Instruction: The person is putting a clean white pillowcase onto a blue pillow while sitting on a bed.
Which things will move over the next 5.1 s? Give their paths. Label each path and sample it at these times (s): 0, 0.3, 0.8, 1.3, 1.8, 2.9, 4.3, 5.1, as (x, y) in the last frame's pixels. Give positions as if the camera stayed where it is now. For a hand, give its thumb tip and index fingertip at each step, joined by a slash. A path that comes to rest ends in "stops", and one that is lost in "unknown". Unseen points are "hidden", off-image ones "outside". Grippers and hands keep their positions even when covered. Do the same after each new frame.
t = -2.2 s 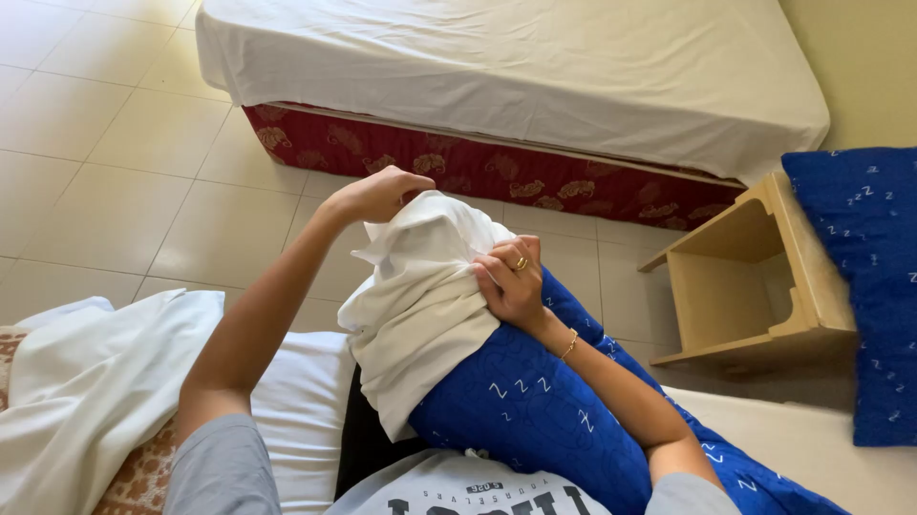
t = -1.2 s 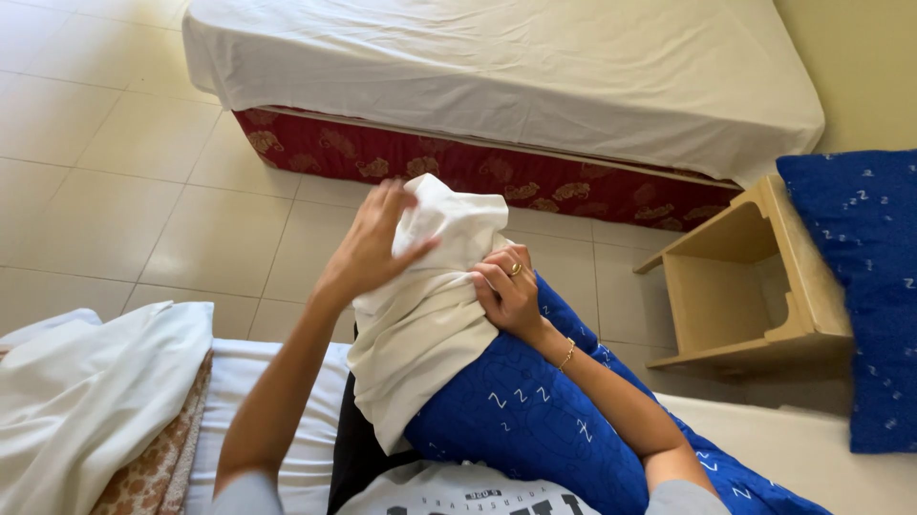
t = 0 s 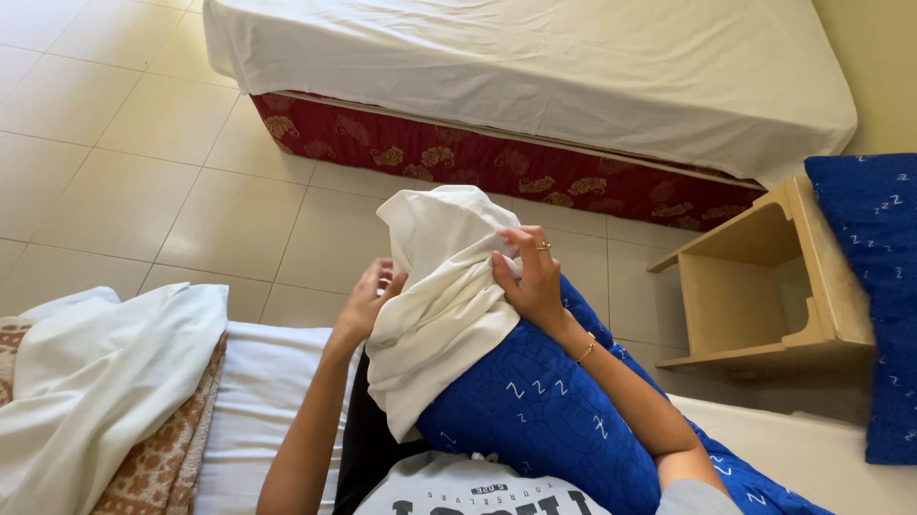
white pillowcase: (437, 300) (439, 303) (442, 302) (440, 306) (435, 298) (455, 294) (440, 307) (453, 305)
left hand: (400, 273)/(396, 267) (401, 297)/(383, 295) (371, 270)/(367, 274) (429, 218)/(428, 199) (414, 165)/(407, 158) (439, 275)/(434, 258) (418, 203)/(415, 199) (446, 280)/(440, 268)
right hand: (495, 253)/(503, 233) (485, 262)/(479, 252) (496, 249)/(495, 242) (509, 239)/(503, 242) (486, 250)/(492, 232) (530, 230)/(528, 234) (506, 254)/(494, 224) (500, 255)/(493, 224)

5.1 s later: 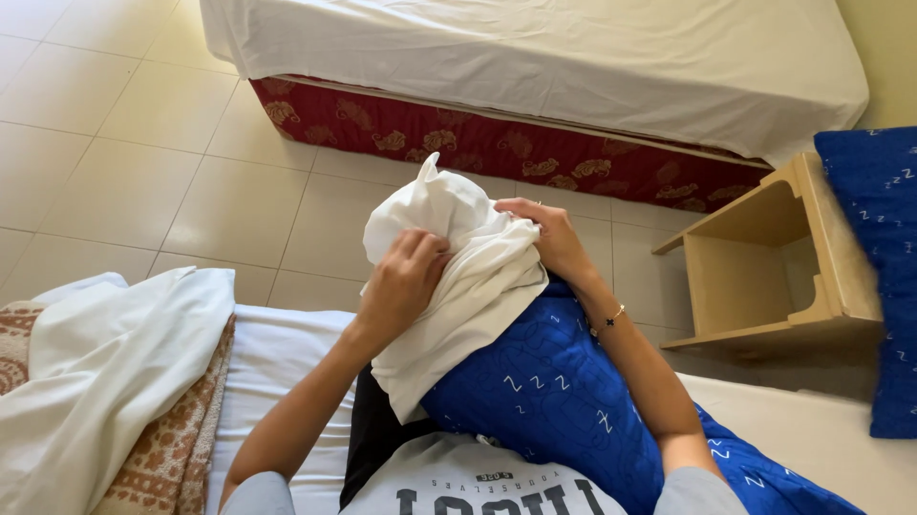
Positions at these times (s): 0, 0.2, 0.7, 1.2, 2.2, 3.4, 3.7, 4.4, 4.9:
white pillowcase: (456, 283) (457, 281) (465, 275) (466, 275) (469, 269) (479, 279) (479, 280) (473, 285) (471, 276)
left hand: (448, 258)/(442, 245) (451, 256)/(448, 251) (457, 260)/(451, 247) (452, 257)/(451, 255) (463, 157)/(459, 147) (497, 224)/(494, 216) (540, 224)/(514, 182) (548, 251)/(555, 245) (442, 255)/(454, 239)
right hand: (503, 234)/(496, 202) (507, 223)/(509, 202) (523, 213)/(540, 196) (554, 203)/(558, 200) (556, 215)/(559, 210) (575, 217)/(567, 213) (558, 217)/(557, 217) (550, 214)/(543, 218) (516, 235)/(520, 190)

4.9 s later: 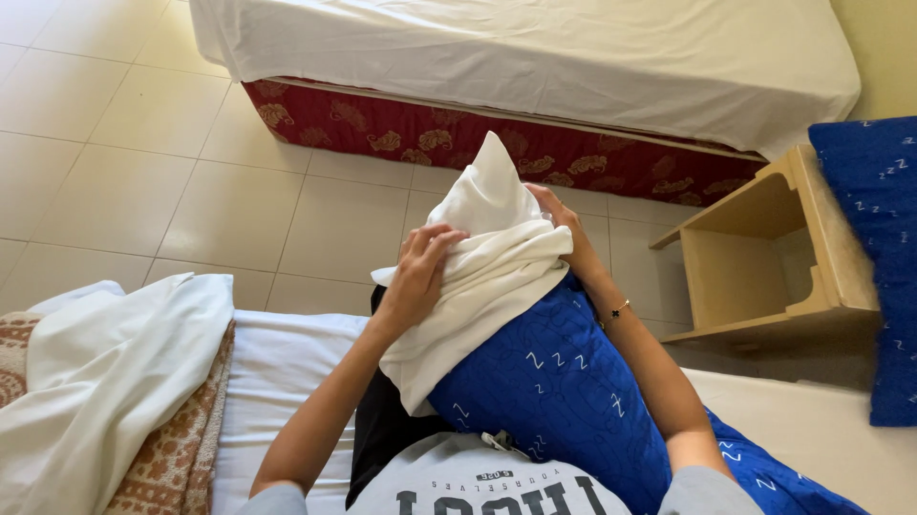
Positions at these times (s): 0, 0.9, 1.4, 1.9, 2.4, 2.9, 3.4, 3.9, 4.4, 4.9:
white pillowcase: (473, 272) (472, 273) (477, 271) (468, 274) (470, 276) (483, 271) (496, 268) (480, 275) (464, 212) (348, 333)
blue pillow with Z pattern: (559, 375) (557, 372) (563, 374) (560, 367) (562, 366) (569, 373) (594, 375) (589, 395) (641, 358) (502, 349)
left hand: (445, 250)/(456, 234) (407, 261)/(417, 257) (449, 229)/(453, 220) (431, 250)/(424, 249) (431, 252)/(438, 245) (412, 269)/(416, 264) (422, 290)/(421, 272) (429, 270)/(427, 256) (373, 283)/(373, 268) (251, 405)/(265, 371)
right hand: (517, 230)/(522, 185) (526, 223)/(529, 207) (531, 224)/(535, 208) (525, 223)/(529, 209) (527, 228)/(530, 212) (561, 227)/(556, 223) (607, 286)/(595, 275) (566, 280)/(561, 251) (558, 330)/(508, 293) (398, 431)/(380, 409)

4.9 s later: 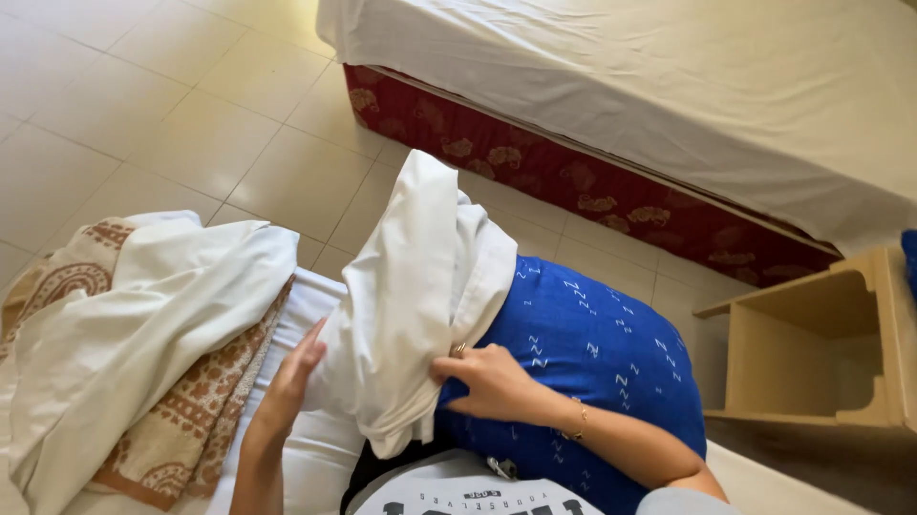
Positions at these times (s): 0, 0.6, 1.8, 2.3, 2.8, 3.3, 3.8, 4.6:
white pillowcase: (423, 300) (387, 299) (419, 304) (439, 303) (438, 309) (448, 316) (449, 329) (451, 368)
blue pillow with Z pattern: (566, 351) (532, 358) (540, 381) (556, 396) (544, 393) (559, 400) (579, 403) (592, 385)
left hand: (319, 345)/(331, 320) (335, 342)/(327, 340) (330, 329)/(321, 321) (336, 321)/(332, 314) (347, 336)/(336, 326) (336, 349)/(331, 340) (334, 286)/(333, 277) (393, 303)/(370, 282)
right hand: (449, 403)/(437, 378) (453, 284)/(409, 267) (450, 278)/(452, 271) (582, 334)/(581, 332) (471, 232)/(477, 219) (543, 242)/(545, 245) (527, 270)/(525, 262) (484, 254)/(497, 257)

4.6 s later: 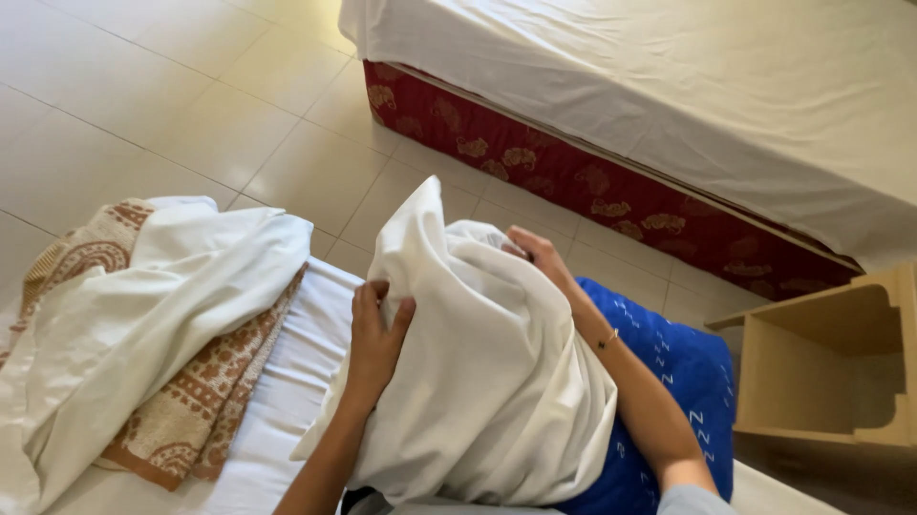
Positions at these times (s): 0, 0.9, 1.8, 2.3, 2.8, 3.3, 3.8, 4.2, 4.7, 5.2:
white pillowcase: (466, 365) (465, 355) (470, 383) (477, 385) (476, 377) (485, 372) (489, 376) (471, 379) (471, 369) (475, 371)
blue pillow with Z pattern: (609, 386) (624, 392) (646, 416) (652, 421) (657, 423) (650, 420) (664, 423) (656, 414) stops
left hand: (410, 296)/(386, 275) (358, 267)/(358, 274) (474, 264)/(444, 242) (488, 255)/(472, 236) (532, 194)/(529, 192) (461, 321)/(446, 297) (549, 410)/(552, 399) (440, 240)/(439, 224) (480, 203)/(475, 199) (487, 249)/(506, 225)
right hand: (500, 252)/(513, 255) (537, 247)/(540, 267) (572, 271)/(576, 300) (572, 273)/(573, 302) (577, 275)/(580, 306) (573, 280)/(572, 303) (589, 313)/(579, 256) (531, 314)/(527, 298) (545, 314)/(549, 310) (568, 300)/(570, 293)

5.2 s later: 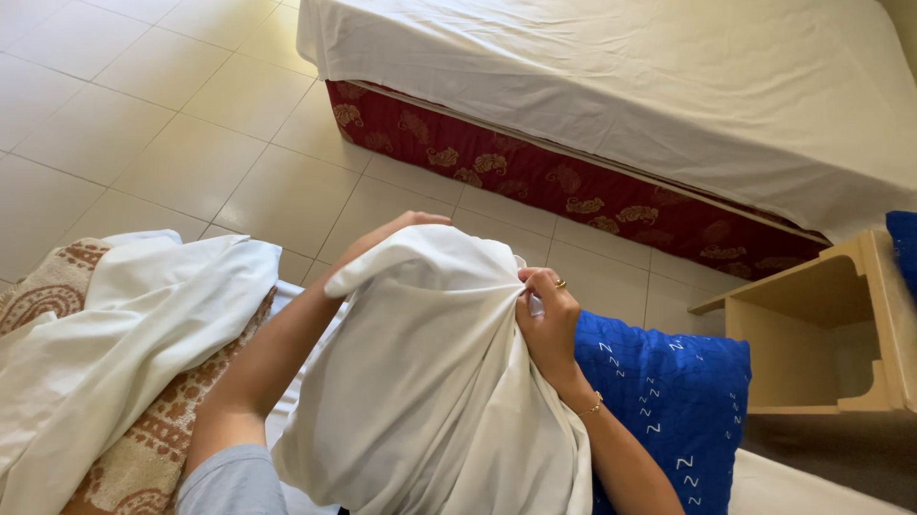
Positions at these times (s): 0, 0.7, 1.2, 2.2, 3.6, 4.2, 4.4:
white pillowcase: (437, 372) (441, 379) (436, 371) (454, 368) (458, 376) (467, 361) (464, 364)
blue pillow with Z pattern: (616, 401) (620, 402) (619, 399) (611, 394) (634, 409) stops
left hand: (434, 249)/(452, 224) (490, 267)/(496, 253) (394, 240)/(391, 235) (429, 410)/(417, 399) (453, 257)/(463, 253) (494, 280)/(502, 278) (468, 264)/(475, 265)
right hand: (525, 291)/(525, 285) (512, 316)/(513, 316) (507, 302)/(501, 297) (506, 312)/(514, 319) (501, 304)/(509, 307) (534, 286)/(538, 290) (524, 289)/(530, 289)

